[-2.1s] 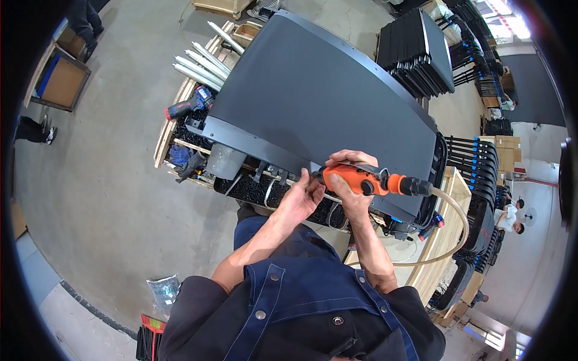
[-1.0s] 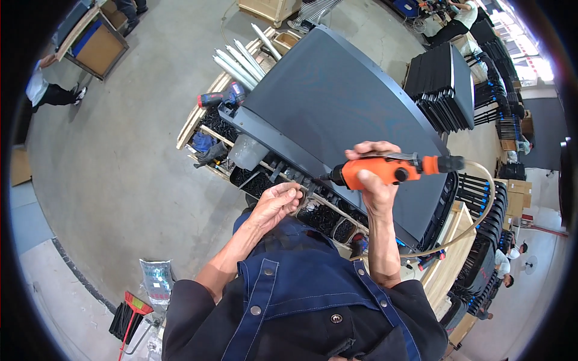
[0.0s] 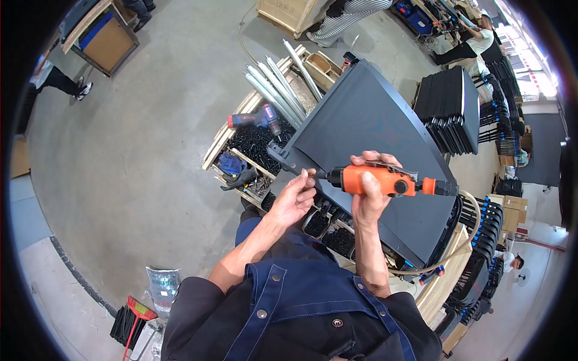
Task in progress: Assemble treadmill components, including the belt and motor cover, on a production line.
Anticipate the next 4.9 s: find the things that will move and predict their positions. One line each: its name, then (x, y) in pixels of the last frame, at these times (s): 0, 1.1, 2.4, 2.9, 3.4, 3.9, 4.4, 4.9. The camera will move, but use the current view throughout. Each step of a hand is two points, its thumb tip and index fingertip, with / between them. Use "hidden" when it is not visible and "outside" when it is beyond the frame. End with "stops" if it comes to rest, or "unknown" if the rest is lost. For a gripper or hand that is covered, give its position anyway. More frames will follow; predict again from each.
orange pneumatic screwdriver: (381, 181) (307, 156) (396, 273) (385, 266) stops
steel roller with black pulley: hidden hidden hidden hidden hidden (385, 298) (417, 312) (444, 301)
left hand: (304, 173)/(314, 173) (316, 201)/(322, 211) (319, 240)/(316, 239) (342, 255)/(339, 253) (333, 286)/(328, 280) (360, 300)/(352, 298) (404, 305)/(399, 304) (467, 304)/(471, 289)
right hand: (365, 175)/(384, 156) (286, 166)/(287, 139) (396, 272)/(400, 272) (390, 288)/(388, 284) (393, 305)/(390, 305) (383, 295)/(378, 297) (410, 314)/(407, 315) (425, 306)/(426, 300)

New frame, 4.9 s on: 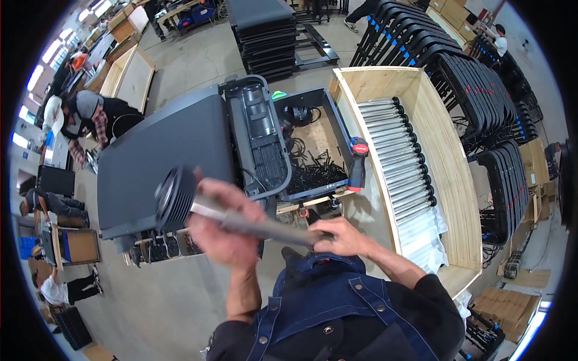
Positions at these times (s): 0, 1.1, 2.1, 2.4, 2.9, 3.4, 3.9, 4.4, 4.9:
steel roller with black pulley: (251, 226) (262, 235) (282, 218) (287, 221) (259, 200) (197, 98) (195, 93) (188, 89) (195, 92)
black rubber drive belt loop: hidden (300, 119) (289, 164) (274, 211) (256, 188) (249, 68) (216, 64) (190, 91) (195, 94)
left hand: (190, 210)/(198, 166) (254, 220)/(263, 222) (282, 216)/(279, 201) (284, 223)/(275, 204) (261, 197)/(252, 187) (223, 91)/(217, 89) (185, 106)/(183, 101) (227, 213)/(227, 214) (234, 210)/(233, 214)
right hand: (316, 239)/(313, 227) (308, 118)/(310, 120) (300, 147)/(295, 151) (282, 201)/(280, 204) (271, 198)/(273, 180) (238, 71)/(249, 78) (208, 67)/(219, 73) (186, 88)/(196, 94) (198, 88)/(214, 93)

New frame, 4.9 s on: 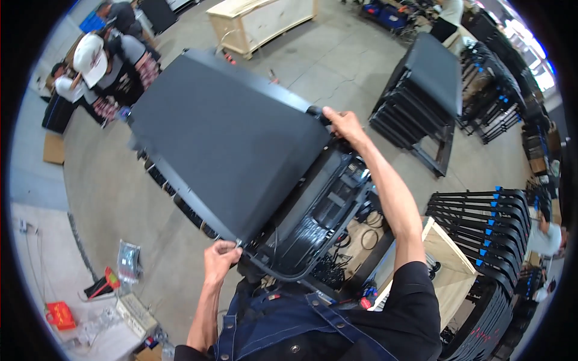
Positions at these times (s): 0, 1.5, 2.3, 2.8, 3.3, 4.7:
black rubber drive belt loop: (316, 113) (356, 137) stops
blue and red cordless drill with long bit: (368, 296) (368, 296) (368, 296) (368, 296) (368, 296) (329, 330)
long black bolt: hidden hidden (297, 266) (273, 256) (267, 249) hidden
left hand: (238, 249)/(235, 248) (258, 252)/(248, 249) (257, 249)/(270, 252) (260, 241)/(267, 246) (252, 244)/(259, 243) (254, 245)/(255, 242)
right hand: (325, 110)/(332, 128) (315, 261)/(318, 261) (306, 279)/(309, 275) (280, 270)/(281, 267) (272, 261)/(274, 260) (311, 324)/(326, 318)

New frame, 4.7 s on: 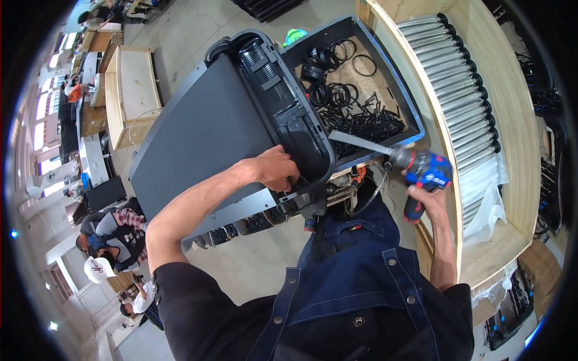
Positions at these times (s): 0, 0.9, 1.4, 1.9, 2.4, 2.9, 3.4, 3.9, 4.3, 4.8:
blue and red cordless drill with long bit: (424, 173) (396, 169) (389, 158) (388, 150) (428, 119) (419, 102) (420, 108) stops
left hand: (285, 189)/(287, 186) (287, 187)/(287, 182) (291, 189)/(298, 173) (231, 177)/(220, 170) (231, 191)/(221, 184) (233, 189)/(222, 183) (228, 221)/(210, 205) (194, 228)/(185, 221) stops
right hand: (408, 187)/(416, 164) (390, 192)/(389, 180) (386, 182)/(381, 168) (385, 175)/(380, 161) (417, 134)/(422, 118) (411, 128)/(426, 111) (271, 226)/(275, 214) (228, 212)/(229, 207) (228, 209)/(228, 206) (233, 210)/(232, 208)

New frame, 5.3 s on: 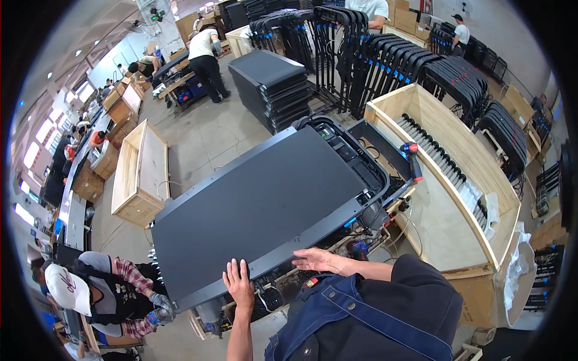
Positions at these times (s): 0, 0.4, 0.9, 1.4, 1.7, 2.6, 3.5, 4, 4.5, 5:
black treadmill deck: (266, 206) (266, 206) (266, 206) (266, 206) (276, 214) (254, 184) (292, 205) (282, 200) (273, 211) (273, 211)
left hand: (246, 281)/(242, 261) (249, 282)/(242, 261) (249, 282)/(241, 262) (245, 279)/(242, 260) (232, 299)/(226, 275) (162, 130)/(160, 135) (216, 251)/(206, 247) (216, 273)/(207, 272) stops
right hand: (297, 252)/(293, 253) (295, 252)/(292, 253) (295, 252)/(291, 253) (295, 251)/(291, 251) (304, 262)/(294, 255) (304, 200)/(295, 197) (305, 206)/(299, 208) (321, 220)/(316, 221) (317, 222)/(315, 223) (324, 254)/(325, 250)

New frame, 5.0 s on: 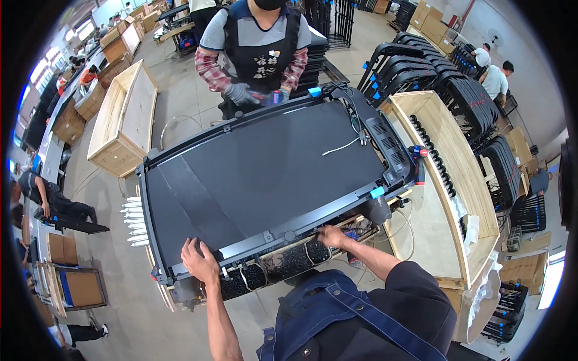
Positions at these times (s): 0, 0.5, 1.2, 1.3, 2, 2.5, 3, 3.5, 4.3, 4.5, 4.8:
blue and red cordless drill with short bit: (351, 237) (351, 237) (350, 239) (354, 240) (375, 234) (367, 227) (372, 220) (392, 200) (411, 194) (408, 194) (394, 186)
black L-shaped bracket: hidden (296, 173) (296, 173) (296, 173) (296, 173) (296, 173) (296, 173) (294, 174) (362, 189) (359, 192) (356, 190)
small black screw: hidden hidden hidden hidden (314, 251) (324, 242) (326, 222) (352, 189) (375, 184) (371, 189) hidden
left hand: (201, 244)/(195, 241) (203, 240)/(197, 237) (322, 254)/(318, 250) (320, 255)/(317, 251) (317, 251)/(314, 249) (318, 242)/(319, 240) (321, 219)/(316, 216) (292, 180)/(284, 179) (355, 194)/(353, 193) (355, 190)/(353, 188) (354, 190)/(352, 187)
right hand: (319, 236)/(318, 232) (325, 216)/(320, 217) (348, 247)/(363, 230) (356, 249)/(363, 229) (382, 248)/(375, 240) (373, 242)/(367, 234) (374, 237)/(368, 226) (390, 217)/(386, 208) (409, 209)/(402, 198) (409, 209)/(403, 200) (405, 196)/(403, 191)

